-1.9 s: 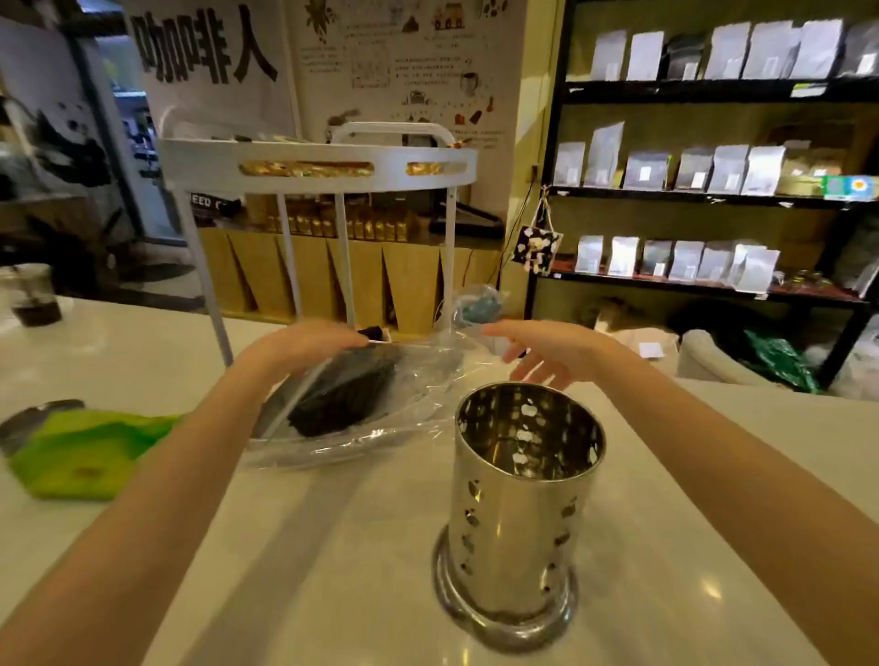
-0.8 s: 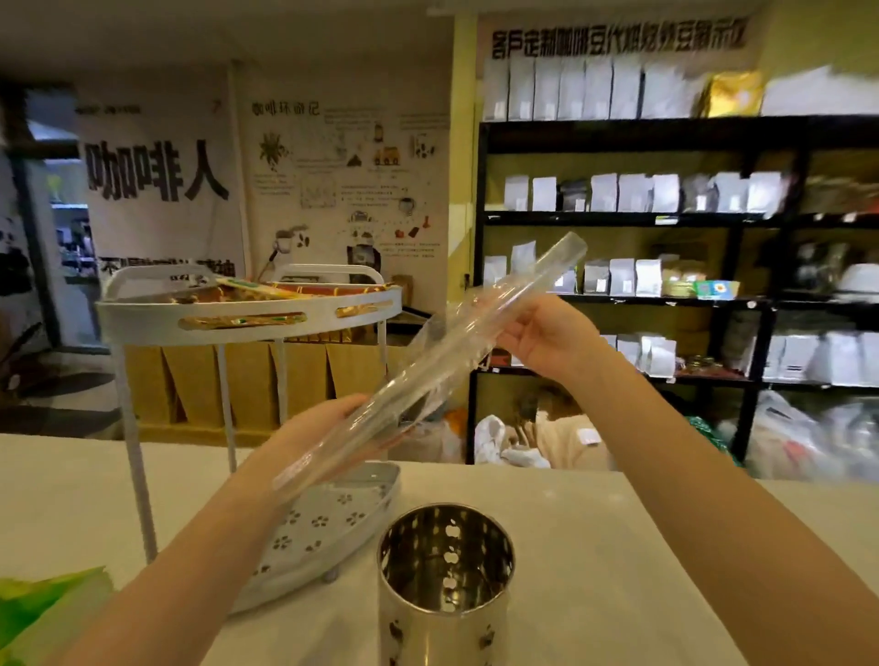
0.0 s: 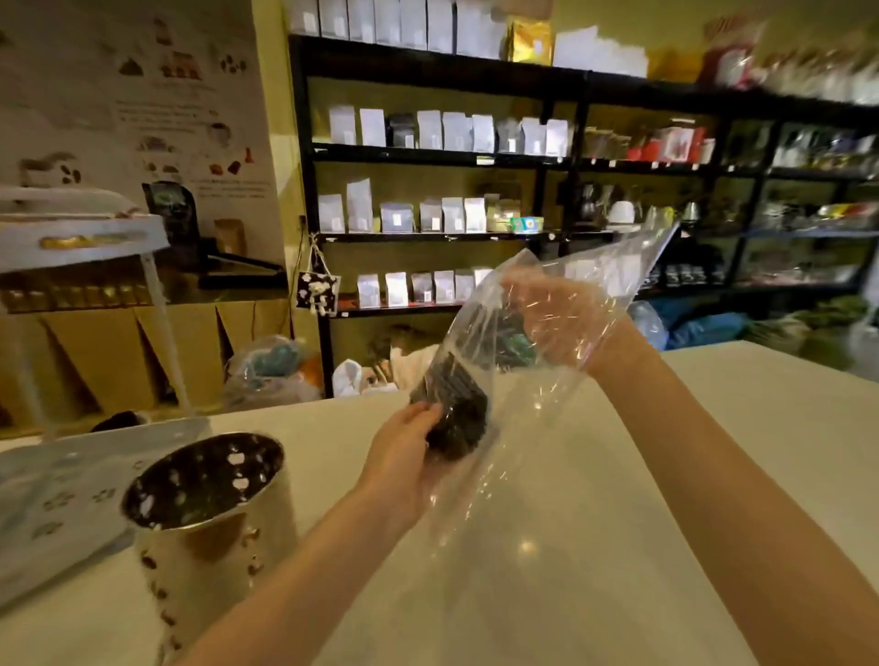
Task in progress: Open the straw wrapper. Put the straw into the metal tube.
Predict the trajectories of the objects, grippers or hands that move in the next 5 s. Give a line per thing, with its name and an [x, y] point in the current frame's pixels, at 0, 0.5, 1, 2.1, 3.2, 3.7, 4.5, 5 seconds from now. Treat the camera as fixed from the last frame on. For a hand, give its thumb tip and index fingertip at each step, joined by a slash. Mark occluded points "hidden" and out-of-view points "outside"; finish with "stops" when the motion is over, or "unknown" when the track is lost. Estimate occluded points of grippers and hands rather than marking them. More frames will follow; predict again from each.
clear plastic wrapper bag: [511, 364] [502, 547] [489, 552] [491, 559] [512, 565] [528, 559] [532, 603] [517, 614]
bundle of black straws: [450, 409] [415, 499] [420, 520] [429, 526] [440, 534] [440, 534] [440, 534] [446, 524]
left hand: [448, 405]/[454, 381] [422, 512]/[403, 478] [423, 542]/[410, 502] [422, 648]/[431, 554] outside/[562, 635] [617, 649]/[608, 574] [602, 626]/[606, 576] [457, 518]/[442, 482]
right hand: [524, 283]/[530, 289] [570, 487]/[547, 470] [560, 507]/[555, 467] outside outside/[543, 659] [589, 649]/[572, 646] outside [516, 512]/[510, 507]

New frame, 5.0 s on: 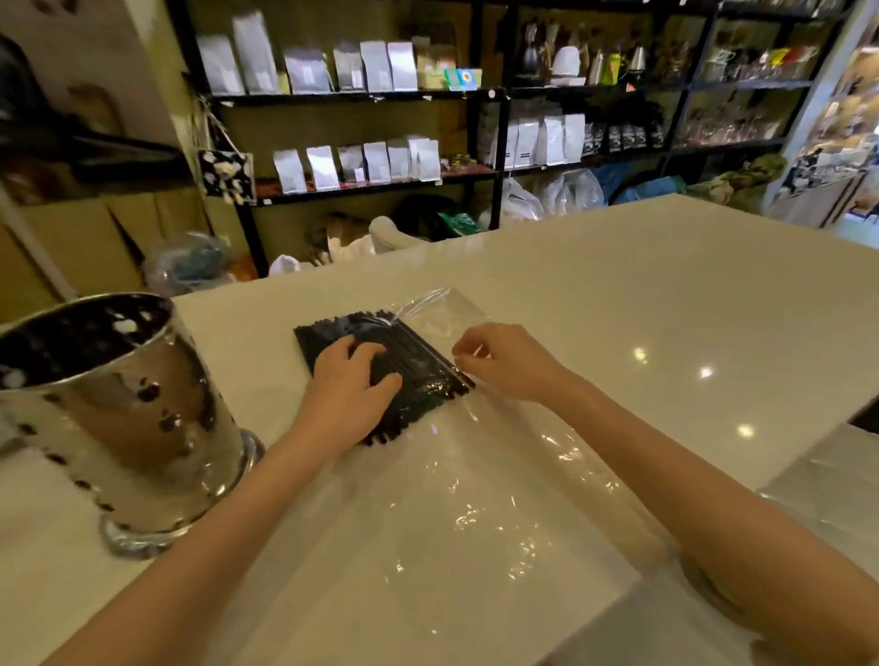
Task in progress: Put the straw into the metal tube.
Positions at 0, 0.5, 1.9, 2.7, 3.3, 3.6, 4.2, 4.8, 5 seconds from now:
clear plastic wrapper bag: [460, 439] [458, 440] [441, 289] [436, 192] [208, 165] [204, 161] [205, 171] [176, 154] [163, 145]
bundle of black straws: [385, 371] [382, 371] [391, 329] [312, 227] outside outside outside outside outside
left hand: [396, 366]/[380, 338] [333, 368]/[335, 368] [359, 297]/[405, 322] [319, 182]/[361, 190] outside/[37, 141] outside/[19, 108] [11, 86]/[20, 92] [15, 124]/outside [6, 117]/outside
right hand: [456, 356]/[450, 354] [480, 325]/[496, 324] [358, 159]/[363, 152] outside outside outside outside outside outside

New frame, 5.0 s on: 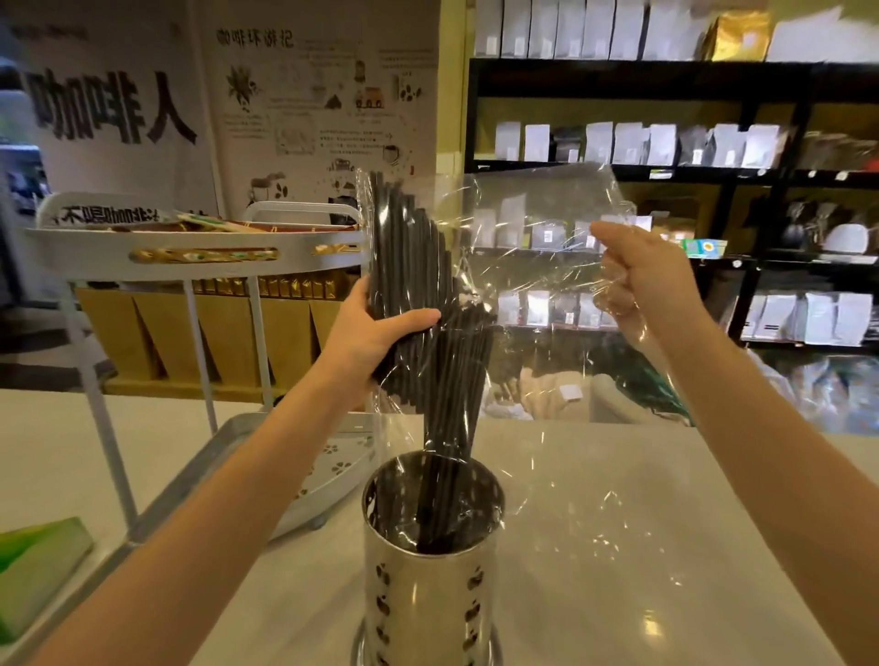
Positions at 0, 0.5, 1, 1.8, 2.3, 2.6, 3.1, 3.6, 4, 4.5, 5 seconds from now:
clear plastic wrapper bag: [522, 343] [523, 329] [533, 363] [528, 316] [519, 315] [516, 298] [519, 266] [538, 199] [545, 167] [576, 144] [726, 71]
bundle of black straws: [423, 336] [418, 335] [415, 374] [419, 416] [426, 435] [430, 435] [446, 487] stops
left hand: [437, 316]/[406, 275] [435, 322]/[390, 254] [440, 361]/[396, 279] [431, 339]/[396, 269] [416, 378]/[422, 353] [411, 356]/[430, 340] [411, 342]/[423, 323] [442, 356]/[439, 312] [419, 298]/[431, 271] [409, 270]/[402, 239] [493, 197]/[495, 184]
right hand: [593, 224]/[602, 235] [606, 221]/[604, 218] [641, 233]/[636, 252] [560, 405]/[525, 366] [550, 372]/[521, 362] [545, 350]/[523, 330] [548, 330]/[529, 312] [555, 282]/[536, 255] [580, 254]/[558, 227] [584, 223]/[563, 189] [711, 119]/[696, 96]

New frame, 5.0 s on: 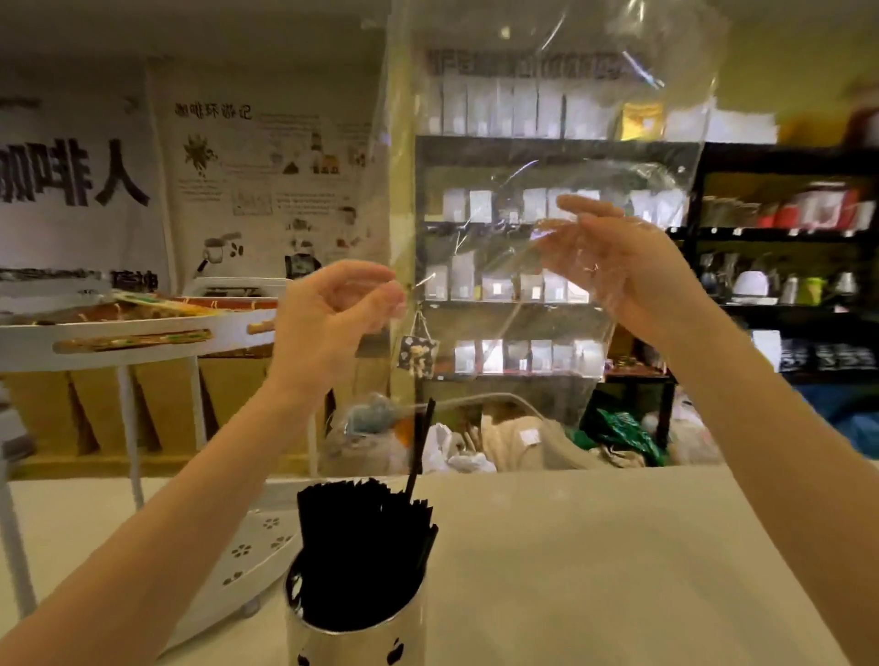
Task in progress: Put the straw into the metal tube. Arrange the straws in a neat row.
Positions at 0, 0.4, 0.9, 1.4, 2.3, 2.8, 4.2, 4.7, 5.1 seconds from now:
clear plastic wrapper bag: [529, 220] [640, 234] [637, 516] outside outside stops
single black straw: [419, 450] [419, 450] [419, 450] [419, 450] [419, 450] [409, 451] [305, 492] hidden hidden
left hand: [399, 286]/[401, 275] [521, 279]/[514, 267] [569, 535]/[564, 477] outside [410, 509]/[400, 446] [388, 569]/[368, 450] [320, 456]/[331, 415] [344, 504]/[357, 455] [361, 527]/[368, 441]
right hand: [573, 220]/[557, 205] [689, 240]/[694, 247] [673, 482]/[728, 496] [692, 624]/[701, 603] [450, 455]/[438, 423] [400, 452]/[408, 398] [431, 520]/[433, 514] [410, 551]/[408, 515] [405, 557]/[395, 524]

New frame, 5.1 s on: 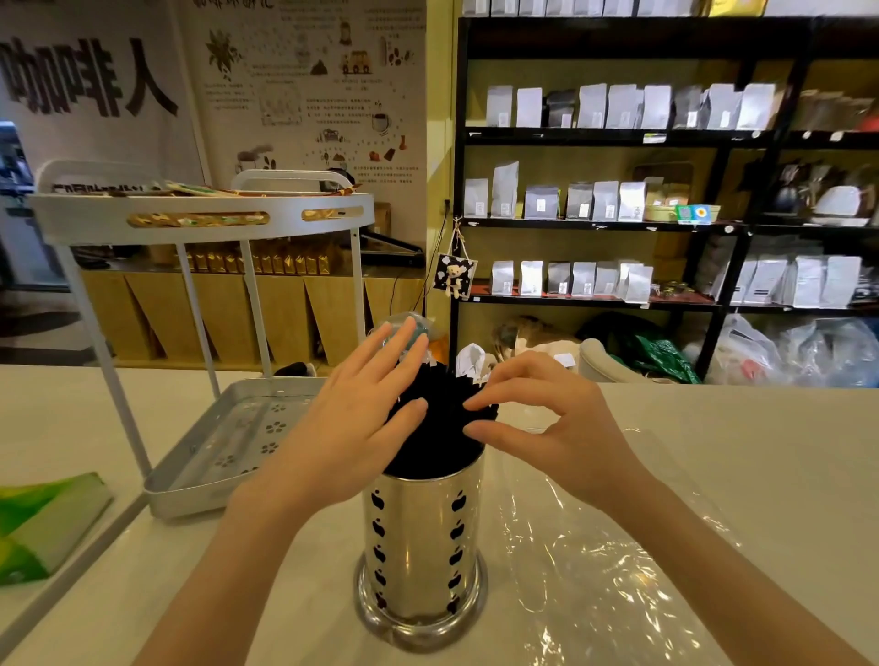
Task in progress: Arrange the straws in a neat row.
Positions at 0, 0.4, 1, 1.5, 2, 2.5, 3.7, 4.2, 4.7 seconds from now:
single black straw: hidden hidden [454, 308] [294, 324] hidden hidden hidden hidden hidden
single black straw: hidden hidden hidden hidden hidden hidden [431, 300] [322, 293] hidden
left hand: [428, 395]/[432, 321] [436, 386]/[456, 341] [414, 353]/[423, 323] [230, 259]/[192, 206] [425, 376]/[421, 345] [412, 380]/[417, 365] [406, 337]/[402, 309] [238, 213]/[217, 177] [429, 402]/[430, 372]
right hand: [471, 422]/[460, 395] [477, 409]/[475, 394] [574, 237]/[573, 223] [456, 396]/[439, 386] [446, 416]/[452, 389] [434, 407]/[450, 396] [541, 230]/[541, 217] [458, 381]/[452, 365] [447, 429]/[477, 352]

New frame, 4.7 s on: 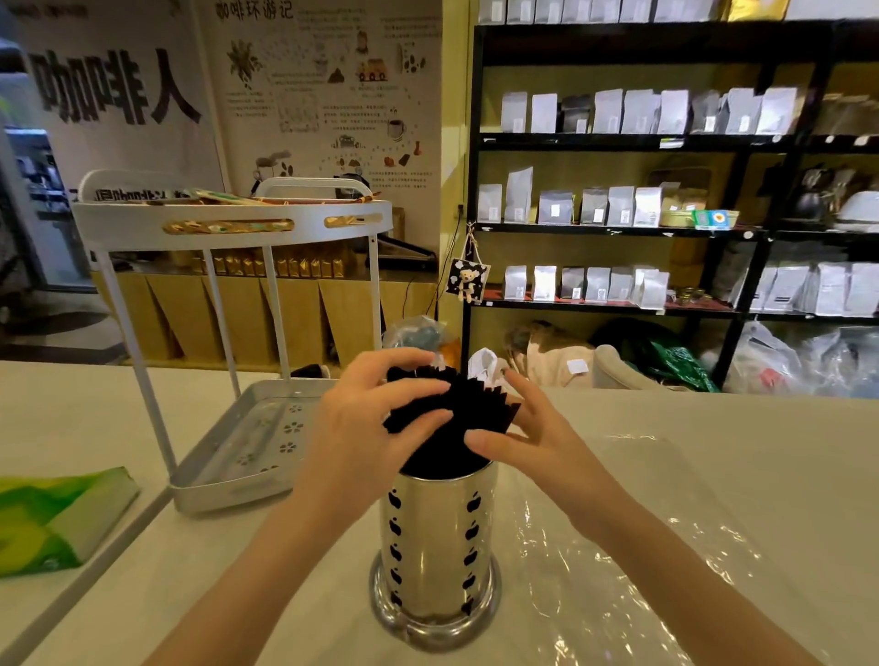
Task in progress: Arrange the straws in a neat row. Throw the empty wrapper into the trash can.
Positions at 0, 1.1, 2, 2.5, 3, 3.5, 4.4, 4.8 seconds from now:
clear plastic wrapper bag: [632, 556] [632, 556] [632, 556] [632, 556] [667, 610] [727, 606] [850, 563] [876, 419]
bundle of black straws: [448, 424] [445, 413] [443, 441] stops
left hand: [448, 406]/[448, 376] [483, 453]/[488, 368] [492, 536]/[496, 408] [663, 534]/[663, 494] [568, 565]/[543, 538] [587, 517]/[551, 469] [647, 438]/[643, 425] [698, 428]/[587, 349]
right hand: [464, 433]/[493, 357] [412, 416]/[402, 374] [428, 502]/[421, 397] [637, 463]/[627, 427] [709, 560]/[758, 564] [778, 534]/[804, 521] outside outside

